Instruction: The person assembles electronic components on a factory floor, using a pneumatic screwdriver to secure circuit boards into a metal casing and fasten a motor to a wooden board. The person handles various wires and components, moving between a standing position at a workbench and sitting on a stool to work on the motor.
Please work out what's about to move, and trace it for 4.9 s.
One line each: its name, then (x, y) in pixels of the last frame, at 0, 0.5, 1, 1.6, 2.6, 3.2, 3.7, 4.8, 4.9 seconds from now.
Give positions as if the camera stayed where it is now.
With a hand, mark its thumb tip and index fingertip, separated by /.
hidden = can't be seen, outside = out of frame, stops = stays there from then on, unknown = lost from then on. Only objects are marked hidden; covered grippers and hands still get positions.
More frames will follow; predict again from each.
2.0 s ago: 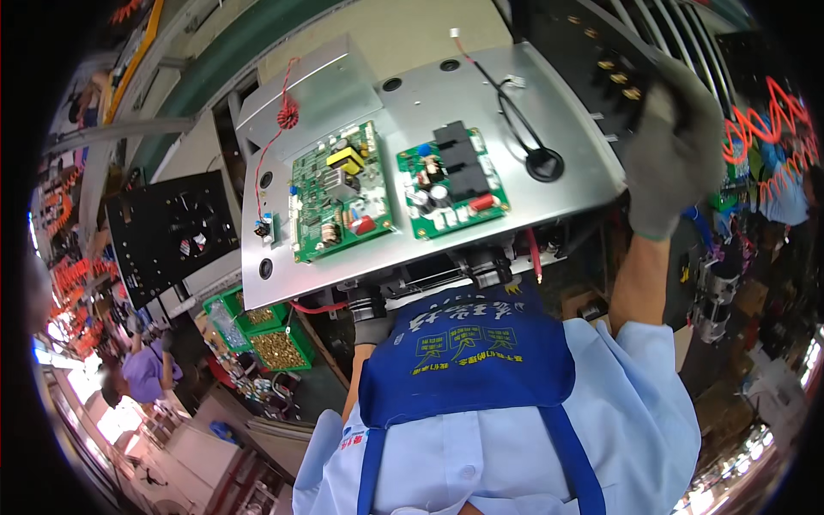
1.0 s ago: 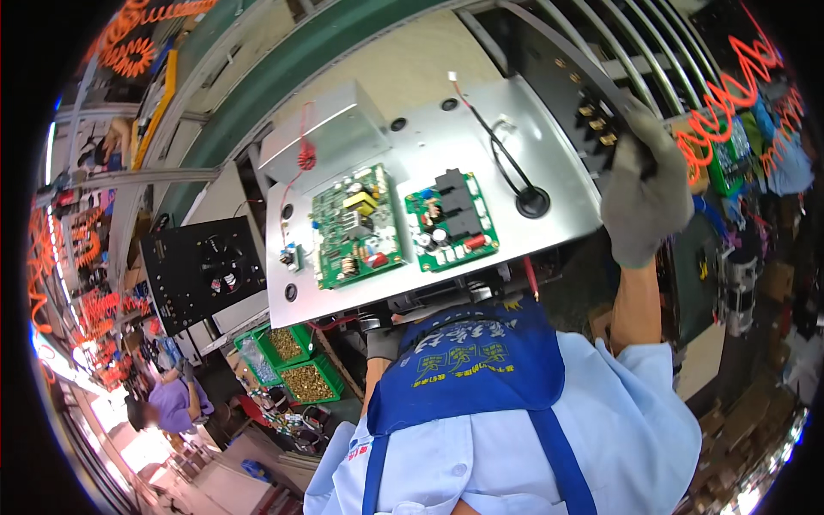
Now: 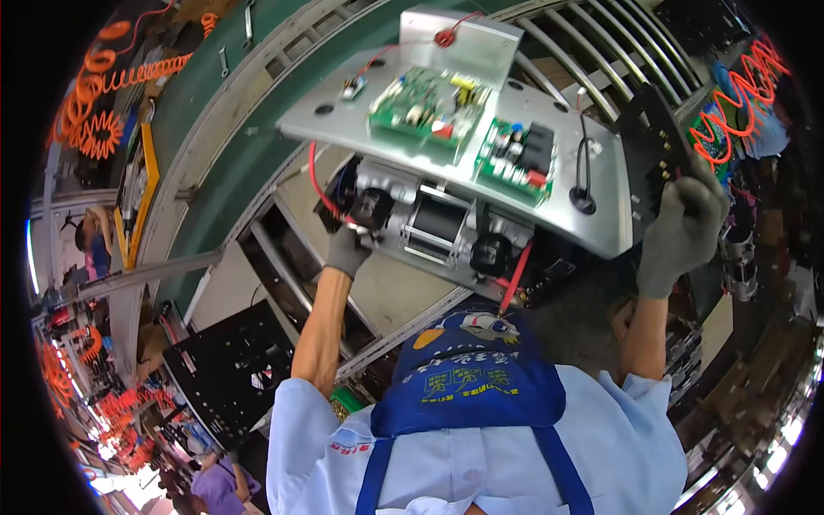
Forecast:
metal casing with circuit boards: (476, 148) (463, 181) (458, 213) (487, 252) (456, 277) (456, 277) (456, 277) (451, 250) (450, 248)
multicolored wire bundle with white connectors: hidden hidden hidden hidden (470, 382) (459, 370) (482, 310) hidden hidden
left hand: (359, 220)/(365, 215) (364, 216)/(368, 214) (360, 267)/(363, 260) (418, 264)/(412, 255) (481, 403)/(492, 376) (478, 383)/(479, 368) (482, 317)/(488, 299) (503, 288)/(504, 265) (502, 287)/(503, 259)
right hand: (673, 184)/(678, 179) (603, 299)/(608, 313) (533, 376)/(542, 380) (537, 362)/(541, 369) (533, 395)/(527, 407) (504, 389)/(487, 384) (556, 397)/(552, 400) (593, 286)/(588, 277) (592, 285)/(587, 276)

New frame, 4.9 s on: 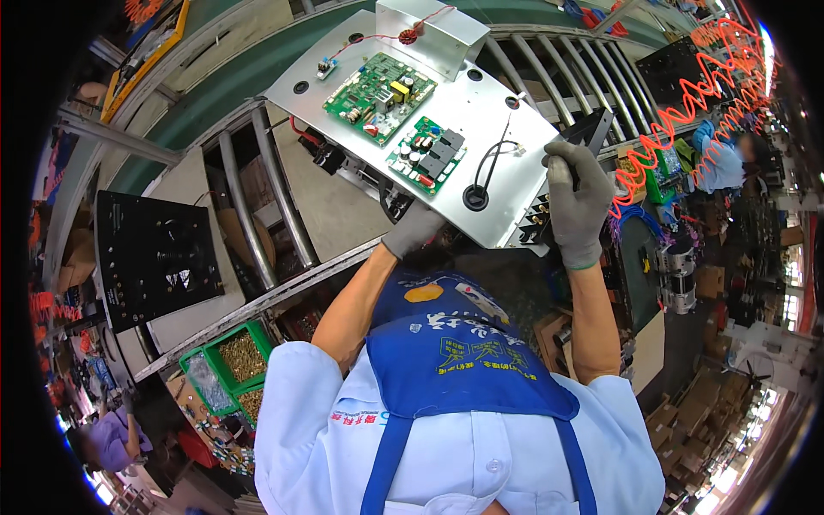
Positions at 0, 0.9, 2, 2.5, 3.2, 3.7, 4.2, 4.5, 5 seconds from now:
metal casing with circuit boards: (435, 121) (434, 118) (434, 118) (434, 118) (434, 118) (434, 118) (434, 118) (455, 124) (438, 125)
multicolored wire bundle with white connectors: hidden hidden hidden hidden hidden (489, 194) (518, 161) (347, 83) (347, 83)
left hand: (459, 208)/(463, 186) (457, 209)/(463, 192) (467, 202)/(474, 187) (462, 210)/(471, 193) (447, 228)/(449, 206) (455, 224)/(457, 197) (471, 250)/(467, 223) (547, 261)/(524, 225) (525, 249)/(485, 226)
right hand: (556, 161)/(552, 150) (493, 189)/(498, 184) (502, 195)/(500, 189) (501, 200)/(501, 190) (494, 200)/(482, 189) (520, 180)/(523, 178) (552, 142)/(558, 133) (582, 88)/(576, 88) (579, 96)/(567, 108)

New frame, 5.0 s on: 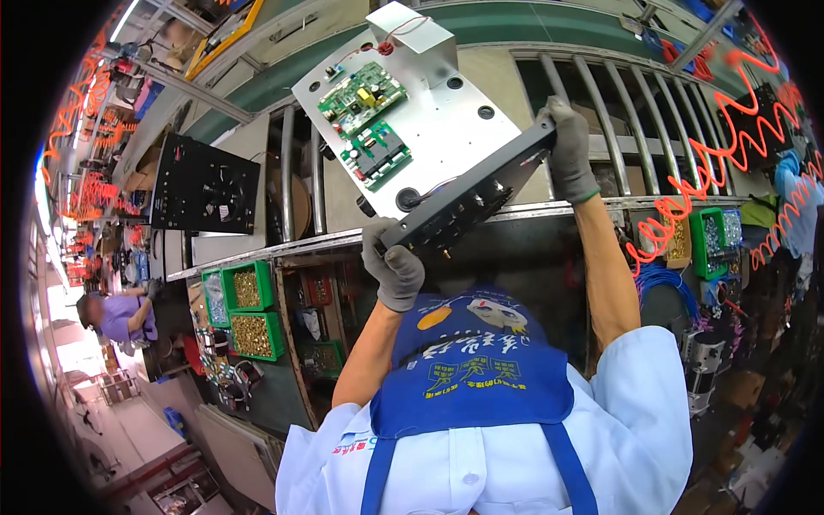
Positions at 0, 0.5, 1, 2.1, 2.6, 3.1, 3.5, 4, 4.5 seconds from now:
metal casing with circuit boards: (406, 129) (425, 131) (400, 106) (420, 97) (413, 95) (387, 117) (403, 108) (409, 110) (416, 108)
left hand: (392, 248)/(393, 224) (338, 265)/(363, 237) (279, 145)/(315, 150) (263, 145)/(253, 146) (235, 149)/(230, 152) (229, 153)/(223, 164) (230, 154)/(224, 169) (234, 156)/(228, 164) (250, 145)/(245, 152)
right hand: (555, 103)/(543, 119) (569, 197)/(555, 214) (409, 243)/(433, 241) (533, 137)/(538, 146) (520, 149)/(521, 153) (530, 185)/(531, 192) (520, 113)/(525, 104) (516, 107)/(521, 105) (537, 124)/(535, 128)

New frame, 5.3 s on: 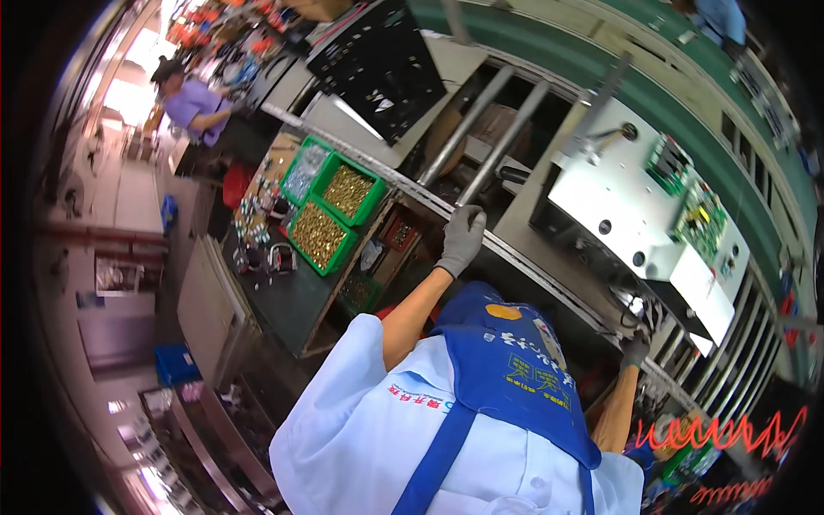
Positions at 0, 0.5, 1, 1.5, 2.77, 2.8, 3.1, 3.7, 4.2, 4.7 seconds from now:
left hand: (475, 217)/(470, 211) (397, 219)/(397, 217) (357, 206)/(357, 199) (367, 201)/(365, 198) (326, 191)/(329, 194) (327, 194)/(329, 198) (328, 197)/(332, 201) (441, 226)/(443, 222) (560, 288)/(558, 287) (557, 286)/(556, 289)
right hand: (637, 325)/(634, 323) (646, 309)/(654, 302) (609, 331)/(610, 331) (560, 336)/(565, 334) (613, 313)/(610, 320) (614, 313)/(610, 320) (617, 309)/(617, 311) (593, 297)/(590, 299) (631, 324)/(637, 324) (636, 316)/(634, 312)

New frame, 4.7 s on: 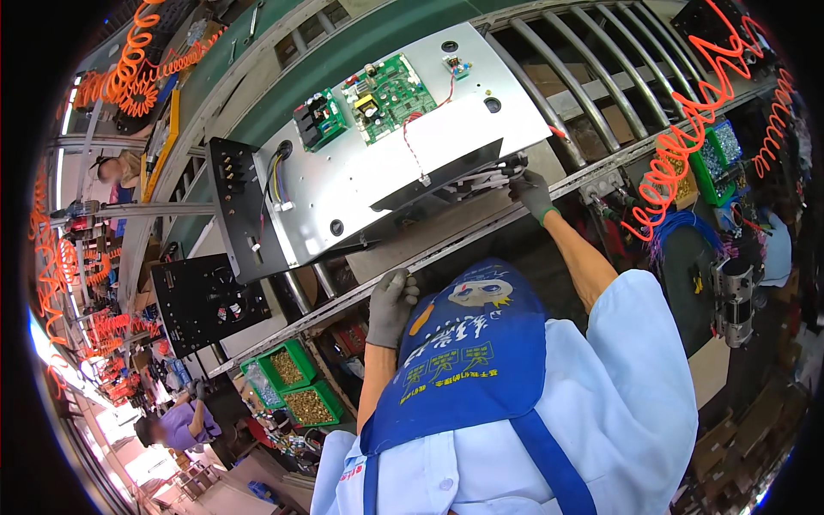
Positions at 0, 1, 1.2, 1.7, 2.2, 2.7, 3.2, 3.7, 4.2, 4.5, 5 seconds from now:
left hand: (400, 274)/(408, 271) (394, 267)/(405, 265) (392, 262)/(404, 259) (358, 283)/(364, 278) (285, 356)/(284, 356) (240, 288)/(234, 280) (250, 236)/(240, 232) (248, 241)/(243, 237) (252, 241)/(246, 238) (254, 241)/(246, 238) (263, 246)/(255, 241)
right hand: (513, 177)/(509, 177) (484, 222)/(488, 217) (421, 262)/(417, 257) (413, 258)/(413, 258) (456, 221)/(455, 216) (458, 189)/(462, 185) (434, 196)/(456, 206) (435, 194)/(458, 205) (436, 193)/(438, 180) (439, 184)/(441, 177) (442, 188)/(443, 177)

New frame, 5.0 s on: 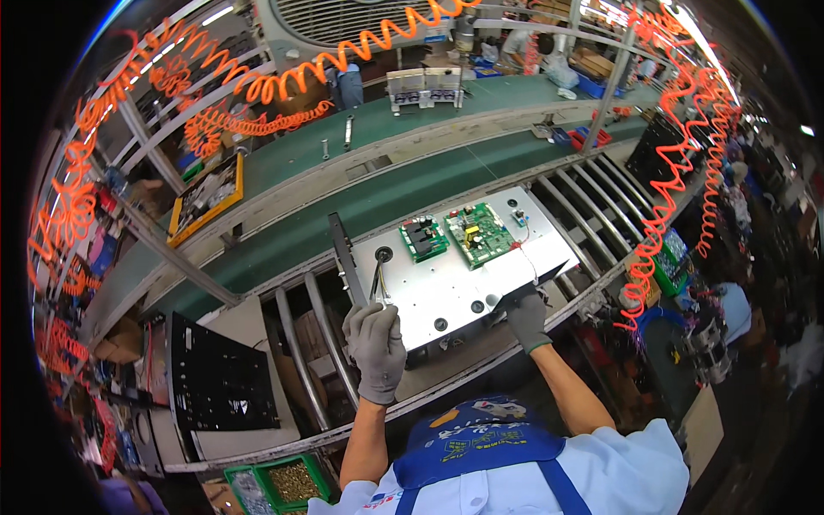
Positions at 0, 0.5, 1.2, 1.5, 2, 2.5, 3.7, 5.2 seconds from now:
pneumatic screwdriver: (463, 32) (463, 32) (463, 32) (463, 32) (463, 32) (463, 32) (495, 118) (491, 225)
left hand: (397, 317)/(394, 309) (390, 315)/(386, 308) (385, 315)/(382, 310) (382, 317)/(378, 312) (371, 326)/(365, 317) (436, 329)/(428, 325) (433, 333)/(439, 326) (422, 349)/(449, 348)
right hand: (507, 302)/(509, 293) (494, 310)/(505, 311) (496, 310)/(503, 306) (496, 313)/(503, 307) (511, 310)/(520, 311) (521, 133)/(526, 121) (495, 89)/(467, 78) (476, 225)/(462, 202)

